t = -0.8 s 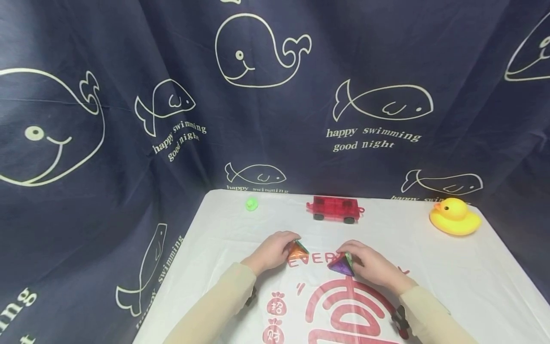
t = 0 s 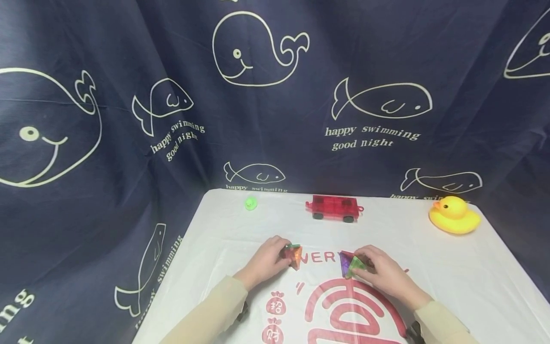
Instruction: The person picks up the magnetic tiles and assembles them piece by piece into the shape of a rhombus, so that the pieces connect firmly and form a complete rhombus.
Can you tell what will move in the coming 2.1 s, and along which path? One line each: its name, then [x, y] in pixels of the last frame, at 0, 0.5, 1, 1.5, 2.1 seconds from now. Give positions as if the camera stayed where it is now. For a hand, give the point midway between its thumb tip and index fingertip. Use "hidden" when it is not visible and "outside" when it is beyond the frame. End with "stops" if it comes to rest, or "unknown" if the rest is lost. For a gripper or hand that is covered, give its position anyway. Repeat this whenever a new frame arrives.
orange, red and green magnetic tile pyramid: [294, 255] [297, 256] [307, 258] [314, 260] [319, 261]
purple and green magnetic tile pyramid: [350, 265] [348, 264] [341, 263] [334, 262] [332, 262]
left hand: [297, 254] [302, 255] [313, 256] [320, 256] [324, 255]
right hand: [358, 264] [353, 261] [346, 259] [339, 257] [333, 255]

